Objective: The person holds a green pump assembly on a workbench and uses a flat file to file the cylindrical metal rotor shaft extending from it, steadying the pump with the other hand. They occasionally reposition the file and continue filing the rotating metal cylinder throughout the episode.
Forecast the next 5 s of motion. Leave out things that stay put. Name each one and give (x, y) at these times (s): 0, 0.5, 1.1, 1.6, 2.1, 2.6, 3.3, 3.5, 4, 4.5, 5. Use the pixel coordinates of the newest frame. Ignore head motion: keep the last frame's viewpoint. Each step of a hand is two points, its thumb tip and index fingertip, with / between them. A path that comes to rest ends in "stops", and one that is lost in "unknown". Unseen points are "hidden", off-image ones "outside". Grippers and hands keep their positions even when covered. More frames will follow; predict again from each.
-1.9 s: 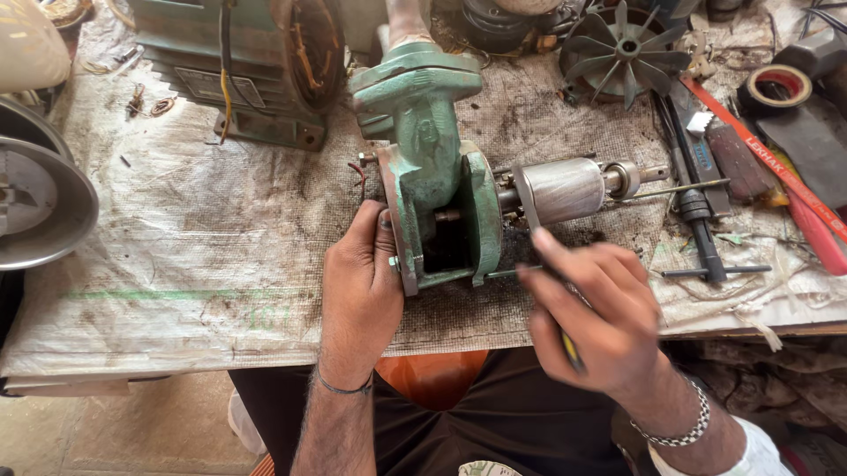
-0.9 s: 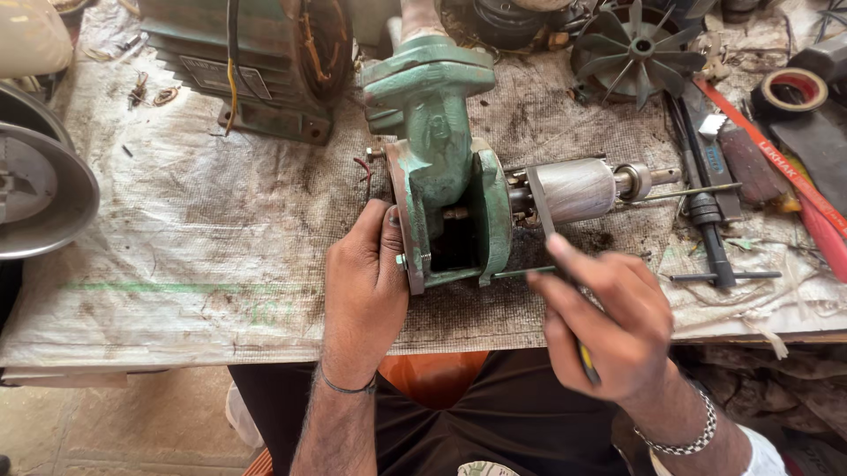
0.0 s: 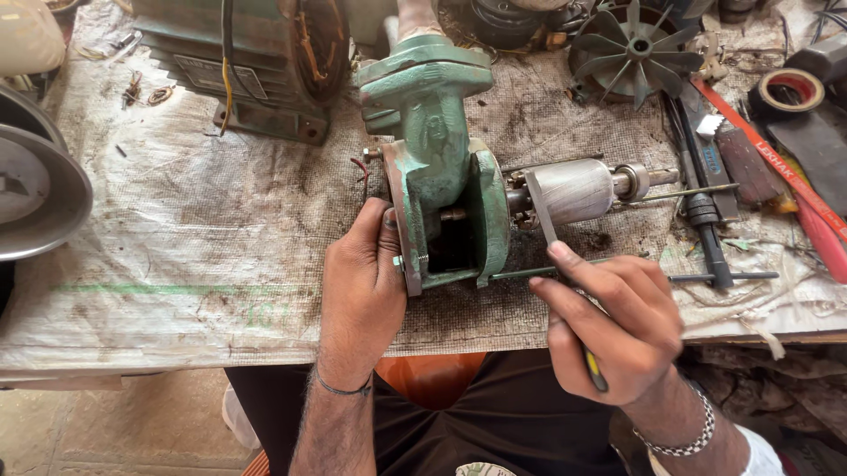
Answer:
flat file with black and yellow handle: (559, 259) (540, 234) (575, 245) (555, 237) (552, 237) (551, 240) (569, 284) (563, 280) (562, 277) (567, 279) (573, 284)
right hand: (547, 302)/(527, 264) (540, 291)/(524, 254) (554, 295)/(543, 259) (550, 280)/(554, 262) (551, 281)/(552, 239) (545, 290)/(576, 267) (576, 332)/(592, 335) (570, 330)/(584, 333) (578, 326)/(592, 333) (573, 323)/(587, 325) (576, 328)/(592, 335)

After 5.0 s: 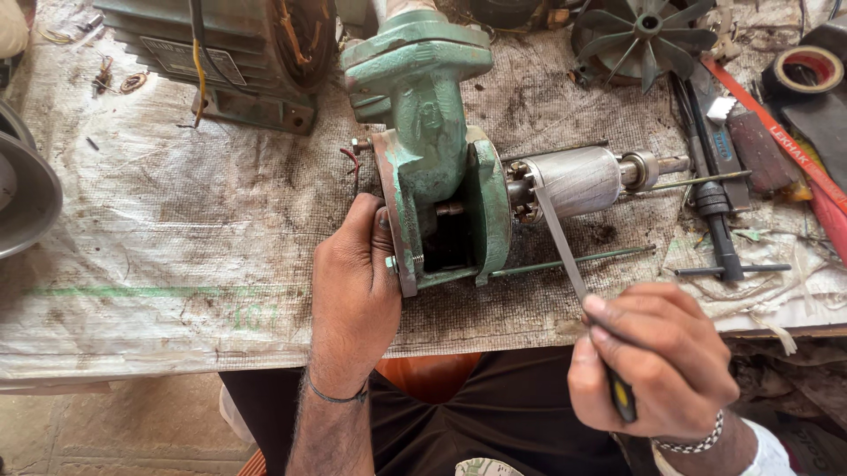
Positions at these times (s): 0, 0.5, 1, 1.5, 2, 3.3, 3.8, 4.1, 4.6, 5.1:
flat file with black and yellow handle: (574, 276) (563, 262) (558, 261) (555, 255) (566, 271) (551, 238) (563, 267) (560, 264) (546, 238) (552, 250)
right hand: (577, 321)/(594, 329) (571, 310)/(587, 309) (571, 315)/(590, 320) (563, 299)/(579, 305) (561, 315)/(577, 314) (556, 283)/(574, 284) (560, 309)/(575, 306) (556, 300)/(569, 299) (550, 285)/(567, 291) (551, 293)/(570, 294)

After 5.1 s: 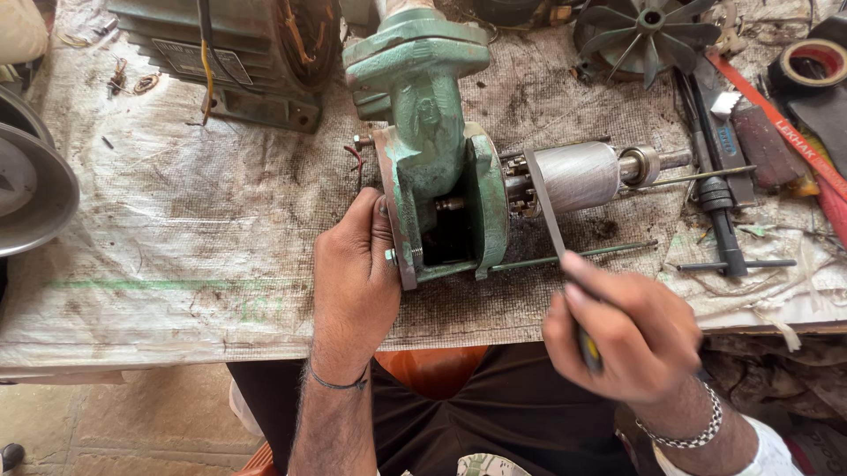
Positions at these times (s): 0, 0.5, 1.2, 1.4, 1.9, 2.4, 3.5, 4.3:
flat file with black and yellow handle: (557, 247) (550, 226) (550, 223) (553, 223) (554, 224) (555, 228) (550, 220) (554, 231)
right hand: (556, 289)/(574, 291) (545, 273)/(544, 236) (551, 269)/(547, 216) (556, 272)/(559, 210) (566, 271)/(562, 218) (558, 271)/(555, 225) (554, 290)/(541, 261) (558, 290)/(537, 262)

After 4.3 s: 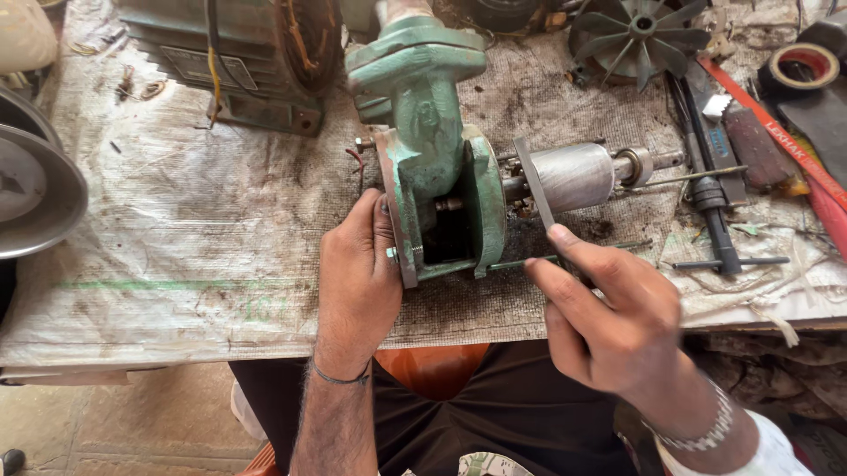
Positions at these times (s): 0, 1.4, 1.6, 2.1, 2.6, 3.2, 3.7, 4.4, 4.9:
flat file with black and yellow handle: (551, 231) (565, 222) (579, 239) (578, 250) (559, 215) (553, 200) (574, 239) (574, 241) (566, 237)
left hand: (385, 202)/(404, 227) (387, 204)/(400, 227) (391, 205)/(402, 230) (392, 211)/(406, 224) (394, 217)/(409, 213) (392, 223)/(407, 205) (392, 226)/(411, 197) (398, 212)/(410, 204) (398, 204)/(407, 230)
right hand: (555, 290)/(534, 262) (582, 270)/(565, 237) (595, 284)/(575, 252) (594, 302)/(580, 268) (583, 281)/(573, 250) (565, 264)/(558, 232) (578, 280)/(564, 250) (588, 292)/(570, 258) (568, 290)/(571, 216)

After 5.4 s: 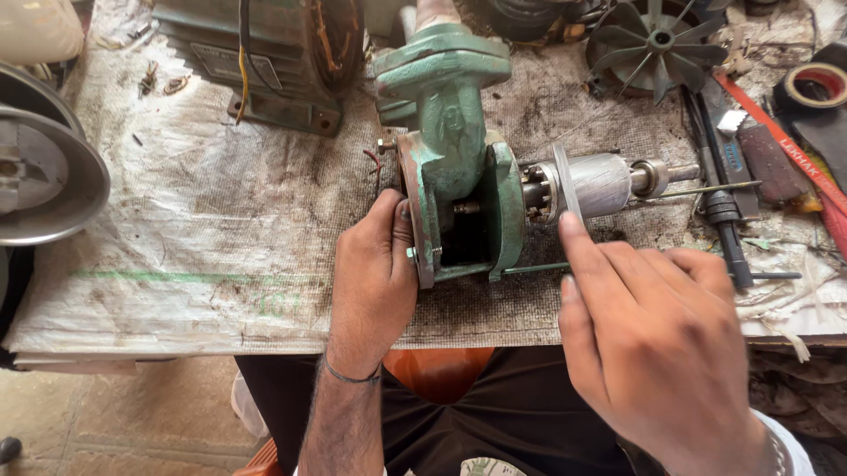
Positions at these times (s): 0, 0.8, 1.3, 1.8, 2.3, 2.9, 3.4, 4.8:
flat file with black and yellow handle: (576, 225) (559, 225) (559, 223) (558, 213) (572, 230) (565, 209) (562, 209) (533, 184)
green pump assembly with metal rotor: (467, 176) (464, 176) (462, 176) (465, 176) (466, 173) (466, 169) (460, 168) (447, 166)
left hand: (406, 203)/(411, 229) (403, 203)/(413, 231) (399, 201)/(407, 232) (406, 201)/(414, 223) (409, 195)/(422, 220) (408, 193)/(423, 222) (404, 191)/(418, 222) (394, 192)/(412, 212)
right hand: (568, 280)/(567, 215) (557, 287)/(549, 222) (563, 305)/(560, 220) (565, 277)/(552, 217) (585, 281)/(568, 229) (569, 254)/(563, 208) (570, 264)/(565, 213) (530, 249)/(531, 193)

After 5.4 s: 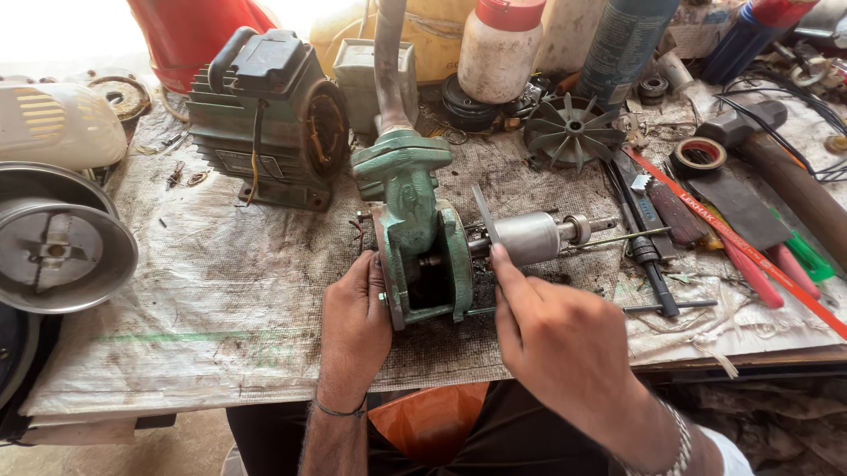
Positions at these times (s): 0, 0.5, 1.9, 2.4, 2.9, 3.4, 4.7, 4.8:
flat file with black and yellow handle: (496, 243) (495, 242) (510, 265) (503, 256) (502, 255) (499, 243) (502, 258) (497, 246)
right hand: (501, 299)/(496, 254) (501, 291)/(496, 249) (516, 317)/(510, 268) (512, 311)/(505, 260) (510, 311)/(503, 262) (503, 289)/(497, 246) (510, 310)/(504, 262) (508, 304)/(503, 257)

